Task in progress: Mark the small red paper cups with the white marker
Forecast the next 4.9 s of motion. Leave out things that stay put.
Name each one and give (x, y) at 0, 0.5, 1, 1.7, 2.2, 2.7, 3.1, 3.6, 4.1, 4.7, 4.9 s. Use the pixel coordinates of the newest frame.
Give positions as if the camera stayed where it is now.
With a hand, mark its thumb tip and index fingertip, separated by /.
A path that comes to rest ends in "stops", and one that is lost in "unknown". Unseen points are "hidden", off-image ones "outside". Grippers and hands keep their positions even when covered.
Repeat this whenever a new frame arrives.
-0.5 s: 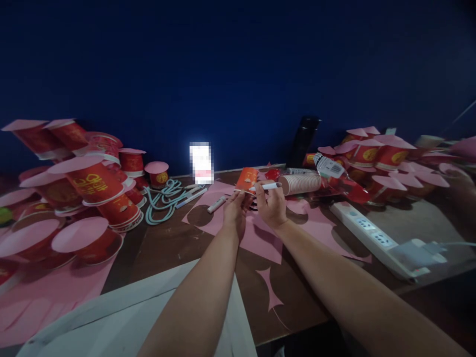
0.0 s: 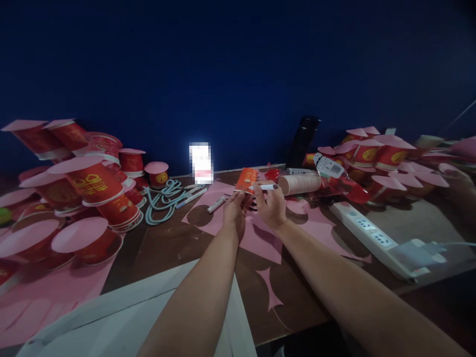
left hand: (244, 191)/(244, 191) (245, 191)/(246, 190) (245, 191)/(245, 191) (245, 192)/(245, 192) (243, 192)/(242, 191) (240, 190)/(240, 190) (255, 192)/(252, 190) (245, 190)/(243, 190) stops
right hand: (256, 187)/(254, 186) (257, 186)/(253, 184) (257, 186)/(254, 184) (257, 185)/(256, 186) (259, 186)/(255, 183) (264, 179)/(265, 176) (261, 178)/(261, 177) (261, 185)/(258, 176) (254, 188)/(248, 181) stops

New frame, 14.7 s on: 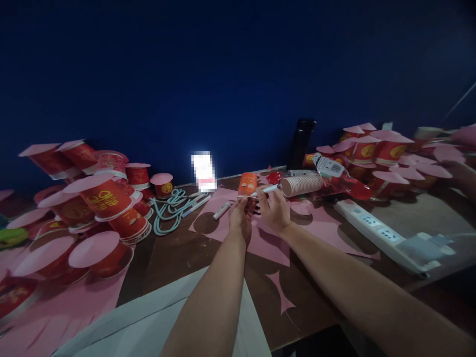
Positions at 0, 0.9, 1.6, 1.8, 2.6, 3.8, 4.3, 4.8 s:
left hand: (248, 196)/(246, 197) (253, 195)/(253, 197) (256, 197)/(257, 200) (258, 198)/(259, 201) (258, 200)/(260, 203) (257, 199)/(258, 203) (258, 199)/(259, 204) (254, 196)/(254, 198)

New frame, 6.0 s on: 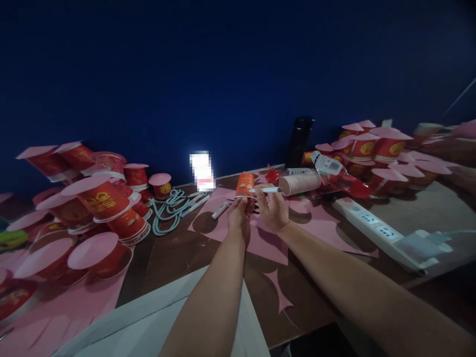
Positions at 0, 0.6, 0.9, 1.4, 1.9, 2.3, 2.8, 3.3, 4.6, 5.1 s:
small red paper cup: (245, 184) (245, 184) (245, 184) (245, 185) (243, 183) (252, 183) (269, 187) (257, 181) (264, 187) (263, 190)
left hand: (247, 196)/(246, 197) (248, 195)/(247, 196) (248, 195)/(247, 196) (247, 196)/(248, 196) (250, 195)/(249, 195) (257, 200)/(260, 200) (276, 206)/(277, 204) (265, 197)/(266, 203) (262, 200)/(265, 207) (254, 200)/(253, 204)
right hand: (259, 191)/(254, 189) (257, 192)/(254, 191) (257, 191)/(254, 191) (257, 191)/(253, 191) (262, 186)/(260, 183) (265, 179)/(264, 180) unknown

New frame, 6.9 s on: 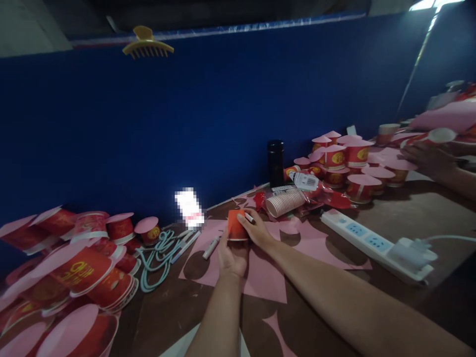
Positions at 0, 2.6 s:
small red paper cup: (238, 225) (229, 228)
white marker: (249, 218) (242, 229)
right hand: (240, 215)/(241, 211) (236, 231)/(231, 228)

